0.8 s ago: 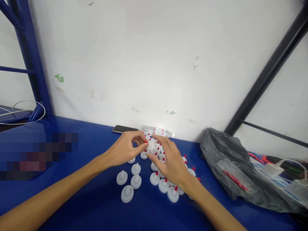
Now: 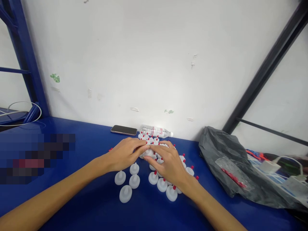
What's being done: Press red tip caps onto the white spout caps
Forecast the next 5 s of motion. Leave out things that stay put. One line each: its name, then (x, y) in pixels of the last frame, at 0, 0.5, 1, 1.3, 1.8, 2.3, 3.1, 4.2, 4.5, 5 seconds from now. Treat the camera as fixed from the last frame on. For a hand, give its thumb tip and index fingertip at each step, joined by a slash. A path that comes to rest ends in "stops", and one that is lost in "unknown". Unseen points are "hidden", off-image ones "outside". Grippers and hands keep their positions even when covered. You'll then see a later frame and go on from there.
white spout cap: (150, 153) (157, 144) hidden hidden hidden hidden hidden hidden hidden hidden
white spout cap: hidden (125, 147) (149, 153) (135, 152) (123, 165) stops
left hand: (150, 147)/(142, 156) (122, 145)/(117, 146) (147, 152)/(144, 152) (137, 148)/(135, 154) (133, 156)/(127, 160) (146, 152)/(137, 157) (148, 148)/(143, 155) (131, 146)/(128, 147) (146, 153)/(143, 156) (117, 133)/(113, 136)
right hand: (146, 156)/(146, 148) (157, 146)/(157, 139) (145, 159)/(147, 144) (149, 154)/(144, 148) (146, 162)/(139, 155) (144, 165)/(139, 158) (145, 159)/(144, 148) (150, 153)/(147, 141) (144, 159)/(144, 147) (150, 154)/(145, 149)

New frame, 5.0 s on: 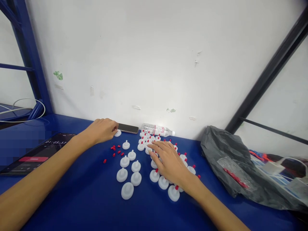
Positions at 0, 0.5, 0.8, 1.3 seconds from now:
white spout cap: (117, 133) (114, 143) stops
white spout cap: (126, 146) (126, 146) (126, 146) (152, 150)
left hand: (119, 131)/(115, 134) (120, 139)/(115, 140) (136, 134)/(132, 138) (148, 147)/(147, 151)
right hand: (152, 152)/(147, 147) (151, 157)/(146, 150) (149, 155)/(147, 150) (151, 154)/(153, 145)

